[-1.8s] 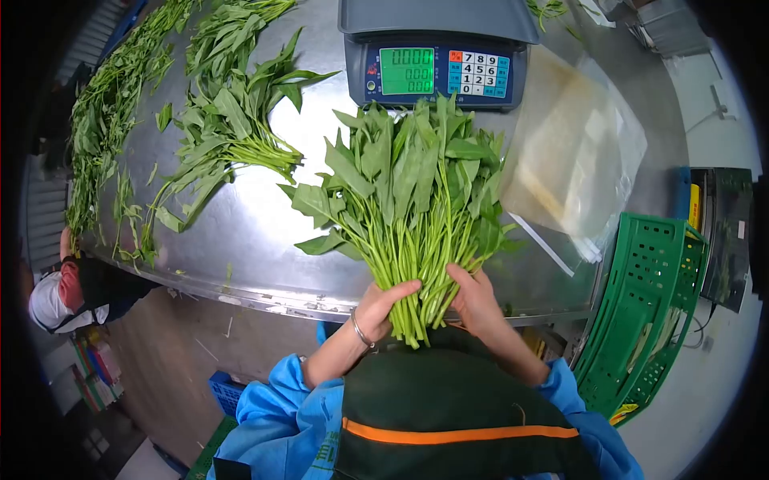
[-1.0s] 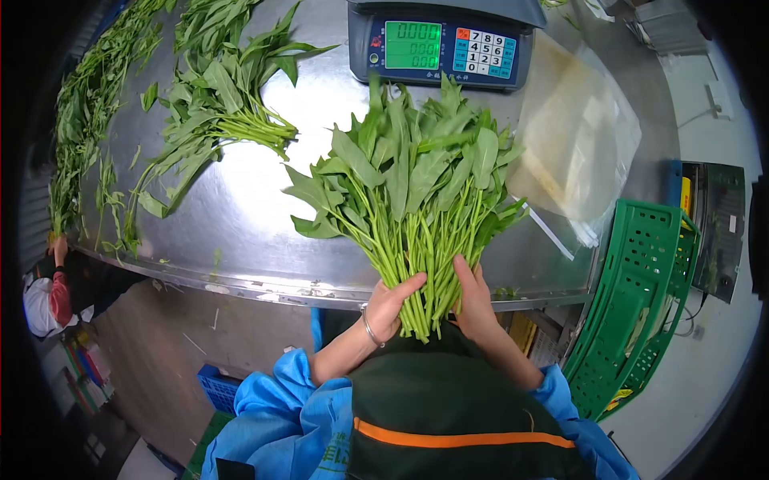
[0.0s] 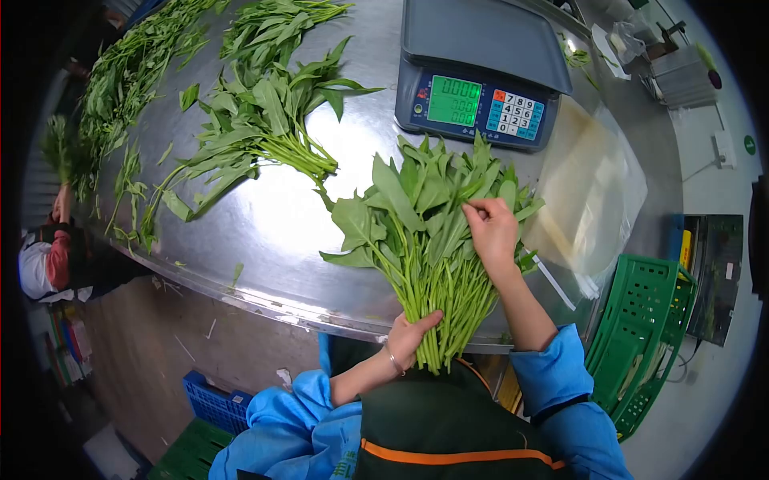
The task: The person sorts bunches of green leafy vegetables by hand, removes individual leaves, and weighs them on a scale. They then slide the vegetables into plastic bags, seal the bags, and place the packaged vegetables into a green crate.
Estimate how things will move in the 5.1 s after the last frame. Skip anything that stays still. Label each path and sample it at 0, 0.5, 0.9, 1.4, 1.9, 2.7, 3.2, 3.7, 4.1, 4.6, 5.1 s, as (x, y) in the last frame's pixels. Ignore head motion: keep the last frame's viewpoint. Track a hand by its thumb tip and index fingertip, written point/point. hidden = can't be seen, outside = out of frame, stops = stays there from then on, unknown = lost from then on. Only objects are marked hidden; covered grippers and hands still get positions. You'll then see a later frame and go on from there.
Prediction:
bunch of leafy greens: (433, 240) (443, 240) (442, 243) (443, 247) (707, 161) (596, 202) (508, 261) (498, 249) (549, 275) (573, 364) (575, 351)
translucent yellowish wrapping sheet: (579, 186) (579, 186) (579, 186) (579, 186) (589, 195) (605, 212) (501, 254) (495, 246) (546, 272) (581, 363) (585, 351)
left hand: (439, 314)/(440, 304) (420, 311)/(433, 297) (436, 296)/(439, 293) (431, 323)/(418, 298) (677, 218)/(674, 191) (539, 185)/(544, 172) (492, 272)/(519, 249) (503, 260)/(458, 248) (239, 258)/(214, 243) (542, 242)/(547, 233) (573, 260)/(573, 256)
right hand: (467, 209)/(473, 205) (396, 324)/(394, 288) (467, 294)/(467, 289) (438, 320)/(469, 300) (683, 224)/(686, 203) (613, 245)/(613, 260) (558, 252)/(544, 261) (506, 313)/(511, 253) (561, 311)/(575, 255) (554, 410)/(584, 382) (560, 402)/(586, 371)

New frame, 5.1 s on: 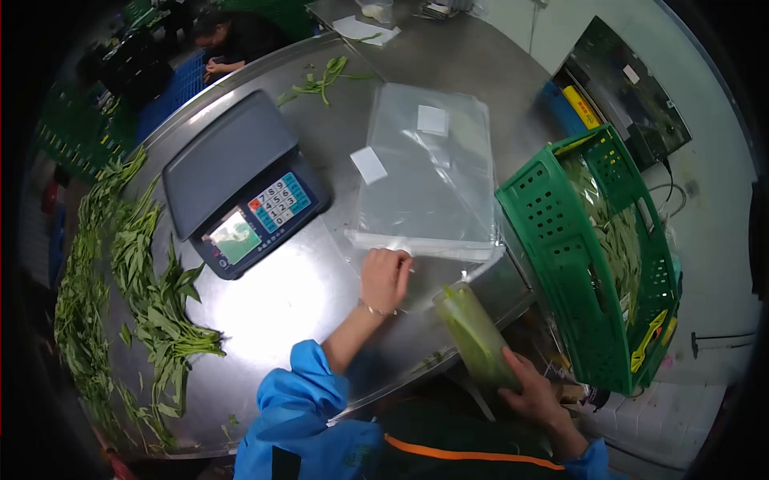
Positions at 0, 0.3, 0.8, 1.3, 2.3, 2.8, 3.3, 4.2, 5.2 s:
bunch of leafy greens: (478, 342) (465, 346) (425, 328) (418, 351) (400, 262) (399, 397) (466, 308) (380, 361) (389, 385)
translucent yellowish wrapping sheet: (478, 342) (466, 346) (415, 314) (414, 339) (427, 260) (434, 390) hidden (420, 185) (420, 185)
clear plastic bag: (423, 180) (410, 193) (396, 219) (399, 292) (420, 267) (387, 383) (487, 311) (392, 370) (400, 395)
left hand: (410, 267)/(407, 265) (431, 291)/(428, 286) (382, 296)/(355, 291) (373, 373)/(368, 368) (89, 324)/(68, 182) (319, 444)/(214, 364) (354, 404)/(375, 394) (372, 448)/(379, 453) (389, 456)/(371, 459)
right hand: (503, 393)/(506, 351) (480, 380)/(484, 331) (456, 297)/(472, 280) (467, 349)/(467, 354) (652, 254)/(629, 293) outside unknown

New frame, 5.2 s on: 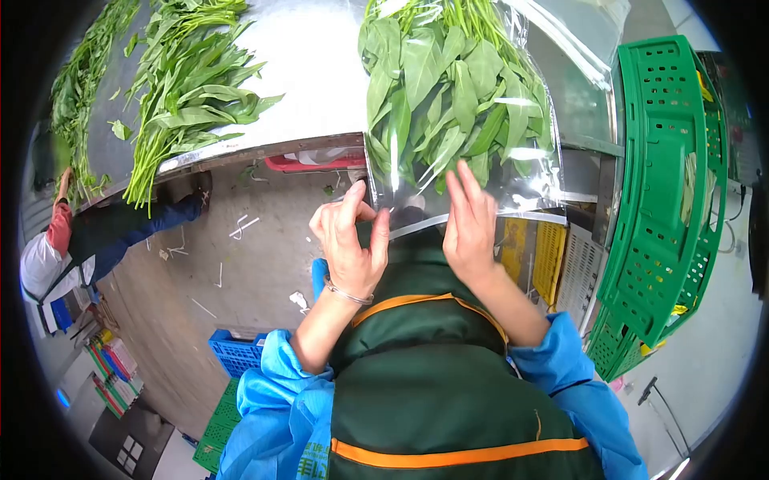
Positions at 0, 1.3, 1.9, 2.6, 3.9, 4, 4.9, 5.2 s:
bunch of leafy greens: (451, 90) (452, 88) (449, 89) (459, 94) (447, 86) (447, 86) outside outside
clear plastic bag: (457, 114) (457, 112) (459, 110) (465, 116) (456, 105) (456, 105) outside outside
white adhesive backing strip: (475, 216) (476, 212) (481, 213) (479, 210) (556, 332) hidden hidden hidden
left hand: (380, 214)/(358, 183) (338, 165)/(345, 155) (390, 139)/(395, 144) (377, 217)/(379, 212) (344, 233)/(346, 214) (357, 216)/(370, 202) unknown
right hand: (455, 207)/(453, 177) (394, 182)/(409, 174) (392, 170)/(398, 176) (548, 249)/(552, 254) (572, 330)/(563, 321) (571, 238)/(573, 214) unknown

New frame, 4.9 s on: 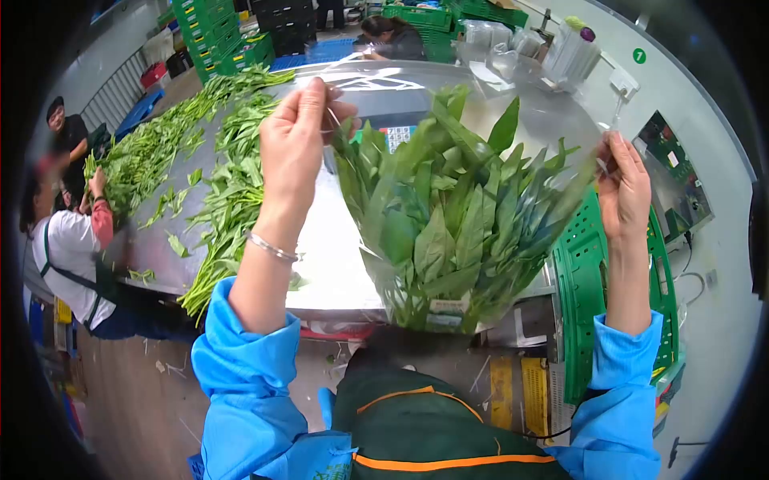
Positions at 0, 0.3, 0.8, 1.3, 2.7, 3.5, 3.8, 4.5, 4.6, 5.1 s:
bunch of leafy greens: (447, 222) (435, 241) (422, 292) (543, 198) hidden hidden hidden hidden hidden hidden
bunch of leafy greens: (222, 246) (222, 246) (222, 246) (222, 246) (222, 246) (220, 252) (149, 212) (158, 230) (163, 235) (170, 239)
bunch of leafy greens: (238, 186) (238, 186) (238, 186) (238, 186) (238, 186) (238, 186) (238, 186) (255, 163) (264, 166) (240, 165)
clear plastic bag: (451, 204) (435, 241) (426, 292) (547, 198) hidden hidden hidden hidden hidden hidden
left hand: (319, 80)/(339, 98) (306, 197)/(321, 220) (341, 328)/(350, 310) (436, 201)/(427, 175) (363, 291)/(366, 275) (172, 275)/(177, 255) (159, 223)/(165, 222) (174, 238)/(178, 234) (181, 243)/(187, 241) (180, 244)/(187, 243)
right hand: (615, 138)/(605, 134) (587, 218)/(575, 229) (498, 336)/(500, 317) (673, 176)/(664, 184) (626, 187)/(625, 176) (296, 236)/(294, 233) (274, 201)/(282, 177) (249, 180)/(254, 184) (253, 186)/(258, 192) (227, 175)/(234, 177)

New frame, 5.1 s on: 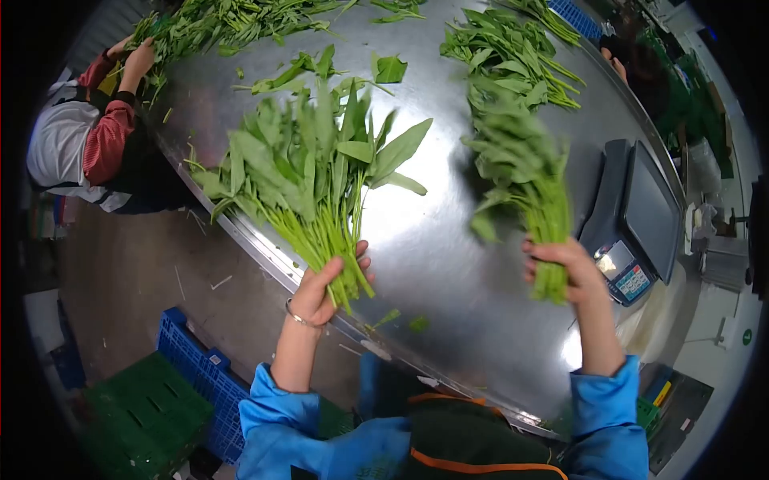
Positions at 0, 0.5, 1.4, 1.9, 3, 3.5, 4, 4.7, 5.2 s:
bunch of leafy greens: (306, 186) (311, 52) (531, 335) (529, 346) (527, 346) (533, 333) (535, 331) (535, 345) (528, 350)
bunch of leafy greens: (529, 186) (565, 230) (559, 340) (556, 349) (559, 352) (558, 349) (550, 352) stops
left hand: (346, 253)/(352, 235) (250, 135)/(257, 134) (527, 391)/(527, 385) (529, 409)/(526, 400) (537, 403)/(527, 394) (556, 372)/(567, 357) (556, 362)/(553, 349) (545, 383)/(558, 379) (534, 400)/(541, 393)
right hand: (536, 245)/(530, 233) (648, 251)/(643, 223) (545, 389)/(535, 380) (540, 405)/(526, 400) (536, 423)/(521, 403) (535, 419)/(521, 398) (527, 420)/(515, 404) stops

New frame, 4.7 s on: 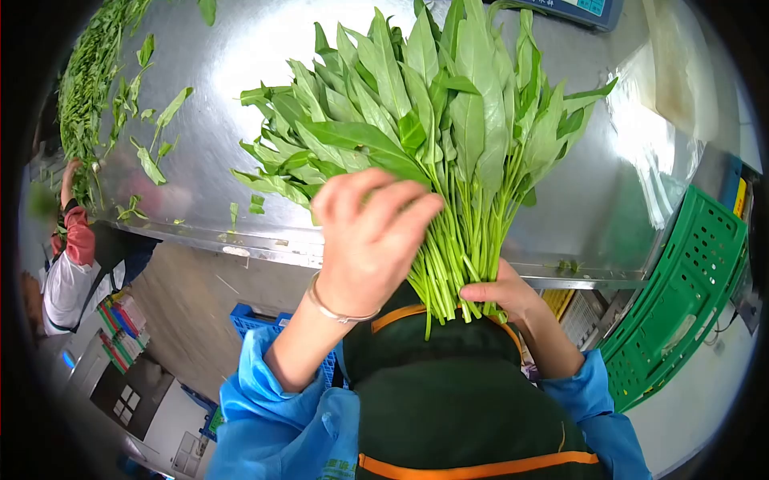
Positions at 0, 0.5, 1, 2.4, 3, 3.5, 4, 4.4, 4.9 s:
bunch of leafy greens: (367, 150) (359, 162) (370, 177) (358, 182) (356, 172) (367, 171) (352, 178) (130, 210) (292, 117)
bunch of leafy greens: (487, 156) (483, 155) (480, 152) (462, 147) (476, 144) (490, 163) (473, 155) (574, 179) hidden
left hand: (407, 213)/(420, 197) (434, 251)/(448, 232) (227, 76)/(207, 68) (160, 85)/(148, 87) (414, 290)/(400, 254) (436, 284)/(421, 247) (431, 261)/(430, 241) (163, 205)/(171, 198) (194, 155)/(204, 137)
right hand: (465, 294)/(451, 256) (463, 295)/(451, 256) (458, 292)/(450, 257) (448, 292)/(450, 255) (449, 292)/(448, 257) (460, 296)/(446, 266) (457, 294)/(457, 258) (683, 276)/(677, 221) unknown

